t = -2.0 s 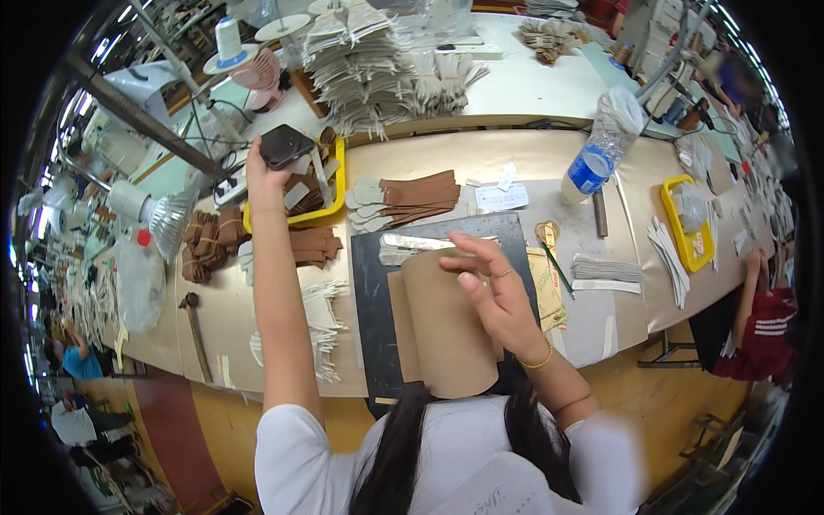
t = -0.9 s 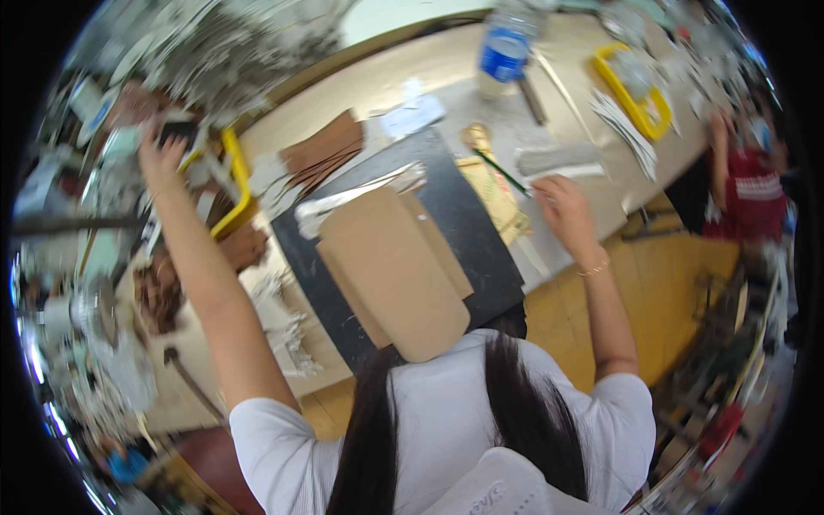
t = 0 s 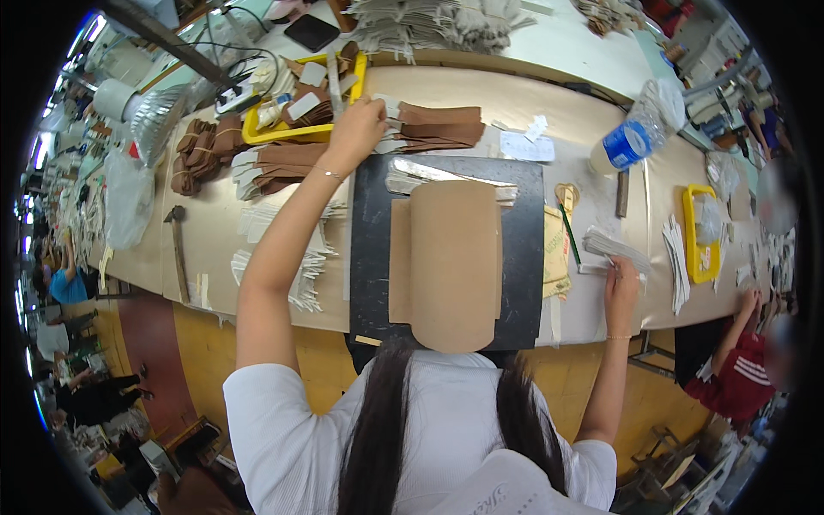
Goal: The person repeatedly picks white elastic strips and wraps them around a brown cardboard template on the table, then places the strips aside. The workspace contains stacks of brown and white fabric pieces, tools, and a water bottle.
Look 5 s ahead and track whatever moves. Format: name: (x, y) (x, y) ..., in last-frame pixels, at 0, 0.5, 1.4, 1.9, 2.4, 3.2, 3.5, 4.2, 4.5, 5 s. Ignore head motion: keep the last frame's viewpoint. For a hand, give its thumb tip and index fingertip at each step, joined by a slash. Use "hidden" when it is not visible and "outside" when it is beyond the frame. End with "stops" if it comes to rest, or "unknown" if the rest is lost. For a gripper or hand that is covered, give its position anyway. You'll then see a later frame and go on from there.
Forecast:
white backing strip: (615, 250) (653, 225) (451, 276) (454, 277) (465, 280) (461, 283) (455, 280) (448, 287) (442, 289) (437, 289)
brown strap with grey tab: (431, 117) (473, 105) (453, 265) (447, 265) (460, 270) (467, 273) (456, 270) (446, 280) (440, 281) (438, 280)
left hand: (384, 124)/(378, 115) (430, 107)/(434, 91) (404, 247)/(428, 258) (417, 274)/(429, 254) (413, 274)/(422, 256) (411, 270)/(406, 234) (379, 268)/(372, 225) (389, 267)/(381, 229) stops
right hand: (613, 269)/(613, 260) (650, 247)/(660, 229) unknown

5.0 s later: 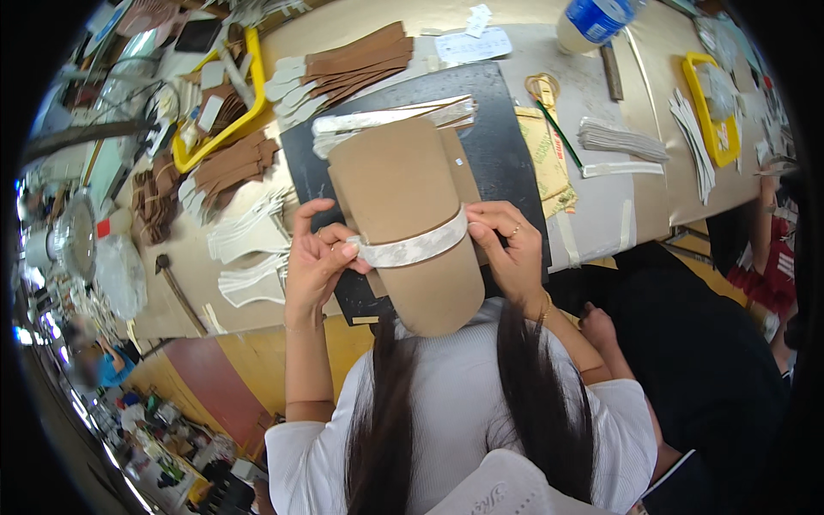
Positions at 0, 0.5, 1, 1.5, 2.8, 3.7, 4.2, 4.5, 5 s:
white backing strip: (415, 247) (441, 219) (413, 234) (398, 223) (388, 116) (362, 120) (444, 263) (450, 255) (407, 278)
brown strap with grey tab: (413, 236) (438, 208) (415, 245) (400, 242) (392, 123) (365, 127) (417, 198) (447, 243) (407, 265)
left hand: (350, 244)/(329, 201) (337, 253)/(305, 210) (353, 244)/(330, 197) (232, 237)/(231, 194) (323, 105)/(321, 91) (324, 123)/(321, 107) (346, 275)/(335, 224) (353, 274)/(327, 235) (360, 279)/(332, 238)
right hand: (472, 227)/(467, 217) (377, 333)/(350, 264) (475, 269)/(472, 192) (480, 177)/(471, 133) (620, 166)/(620, 157) (390, 109)/(388, 100) (362, 365)/(330, 284) (374, 368)/(343, 278) (472, 329)/(453, 228)

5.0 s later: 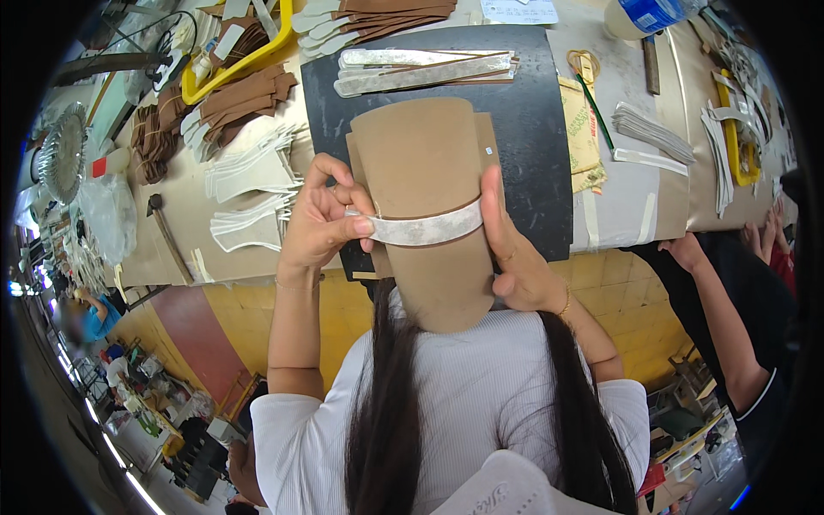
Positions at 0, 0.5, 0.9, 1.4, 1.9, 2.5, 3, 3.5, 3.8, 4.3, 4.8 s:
white backing strip: (425, 229) (434, 157) (432, 67) (420, 70) stops
brown strap with grey tab: (425, 216) (431, 135) (429, 77) hidden hidden hidden hidden hidden hidden hidden hidden
white backing strip: (650, 161) (650, 161) (650, 161) (650, 161) (640, 167) (686, 108) (579, 192) (331, 275) (322, 270) (324, 263) (351, 246)
brown strap with grey tab: hidden hidden hidden hidden outside outside (477, 206) (435, 208) (438, 207) stops
left hand: (371, 224)/(344, 176) (317, 161)/(331, 125) (368, 71)/(365, 64) (309, 49)/(297, 35) (327, 17)/outside outside (377, 213)/(382, 196) (332, 190)/(388, 196) (376, 223)/(392, 195) (380, 226)/(393, 201) (377, 224)/(377, 192)
right hand: (495, 294)/(485, 179) (617, 180)/(568, 111) (641, 168)/(640, 149) (636, 163)/(638, 148) (645, 174)/(654, 170) (667, 128)/(668, 109) (617, 172)/(615, 161) (450, 221)/(462, 221) (453, 226)/(469, 222) (453, 223)/(471, 222) (449, 222)/(480, 217)

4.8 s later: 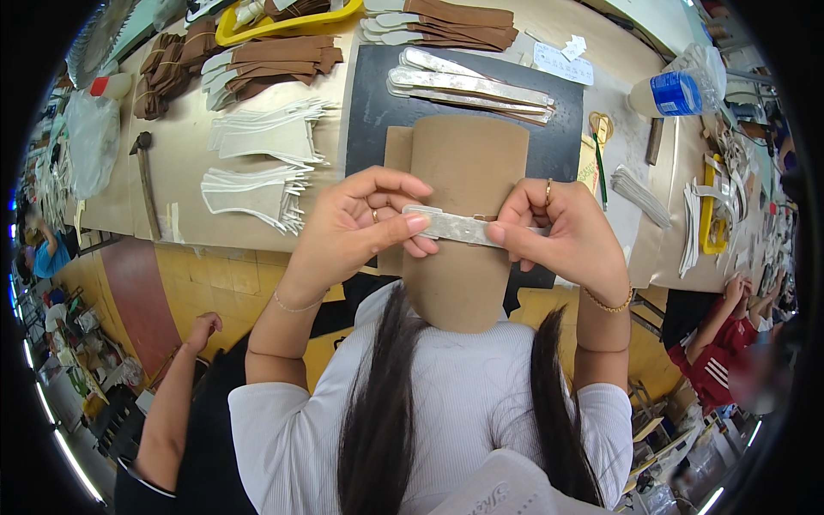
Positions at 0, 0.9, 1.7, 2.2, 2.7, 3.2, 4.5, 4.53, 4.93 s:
white backing strip: (469, 229) (470, 233) (467, 234) (463, 241) (447, 244) (440, 240) (445, 230) (445, 228) (459, 221)
brown strap with grey tab: (483, 218) (468, 222) (458, 227) (449, 232) (436, 235) (442, 227) (451, 218) (452, 216) (470, 211)
left hand: (418, 219)/(422, 189) (367, 211)/(360, 162) (368, 214)/(357, 167) (380, 210)/(368, 166) (376, 208)/(363, 165) (378, 209)/(364, 163) (386, 208)/(375, 155) (385, 205)/(376, 152) (371, 190)/(366, 140)
right hand: (489, 233)/(512, 235) (529, 249)/(541, 243) (535, 236)/(555, 242) (517, 234)/(537, 235) (504, 216)/(507, 220) (496, 233)/(497, 209) (518, 283)/(523, 197) (527, 274)/(528, 193) (655, 248)/(602, 178)

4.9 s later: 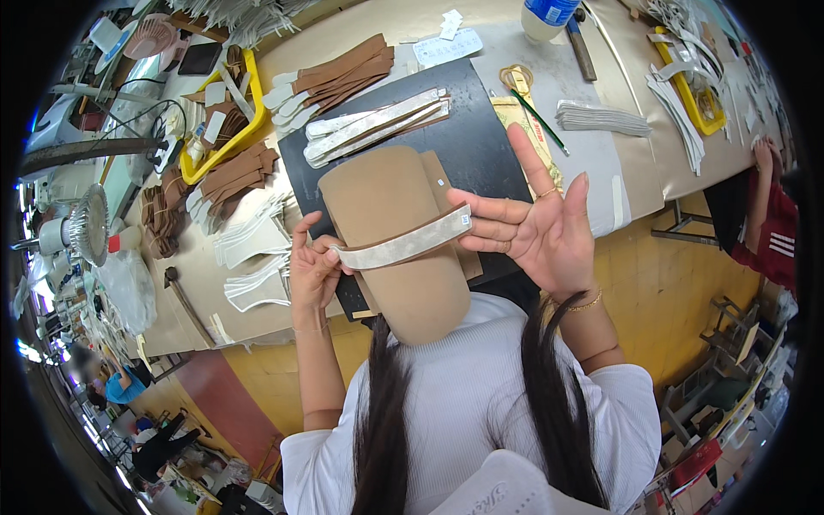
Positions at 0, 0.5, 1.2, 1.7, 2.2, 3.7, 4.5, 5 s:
white backing strip: (406, 245) (381, 115) (375, 126) stops
brown strap with grey tab: (403, 234) (385, 127) hidden hidden hidden hidden hidden hidden
white backing strip: hidden hidden hidden hidden (602, 119) (378, 260) (373, 257) (387, 254)
brown strap with grey tab: hidden hidden hidden hidden (333, 69) (388, 237) (371, 242) (392, 238)
left hand: (335, 250)/(318, 213) (294, 158)/(298, 143) (266, 122)/(262, 117) (283, 94)/(276, 90) (287, 100)/(282, 95) (311, 247)/(349, 242) (349, 269)/(354, 242) (344, 270)/(348, 250)
right hand: (593, 170)/(511, 134) (539, 62)/(472, 55) (584, 132)/(588, 127) (586, 132)/(589, 127) (635, 126)/(635, 115) (391, 253)/(409, 245) (386, 252)/(401, 244) (410, 243)/(433, 233)

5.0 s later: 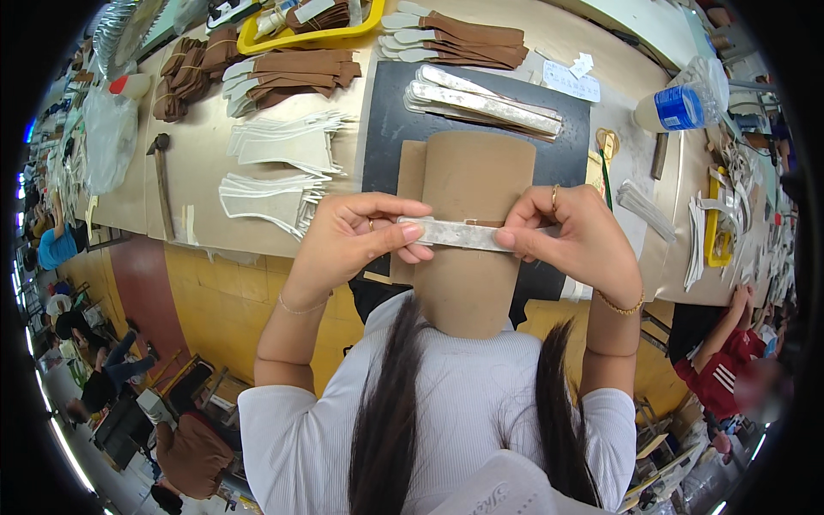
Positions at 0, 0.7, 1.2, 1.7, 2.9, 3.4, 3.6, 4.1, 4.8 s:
white backing strip: (469, 236) (467, 241) (464, 242) (447, 246) (487, 228) (446, 235) (452, 215) (481, 110) (475, 107)
brown strap with grey tab: (479, 223) (476, 225) (471, 228) (448, 234) (497, 216) (461, 222) (463, 202) (482, 120) hidden
left hand: (413, 229)/(422, 211) (413, 227)/(404, 180) (369, 208)/(366, 157) (381, 205)/(378, 157) (380, 202)/(364, 151) (392, 201)/(395, 168) (393, 184)/(402, 171) (425, 77)/(428, 69) (390, 28)/(385, 21)
right hand: (502, 238)/(521, 239) (500, 238)/(532, 240) (533, 256)/(546, 245) (521, 231)/(522, 239) (400, 313)/(421, 214) (532, 265)/(530, 200) (595, 230)/(563, 180) (648, 233)/(620, 207) (632, 213)/(638, 211)

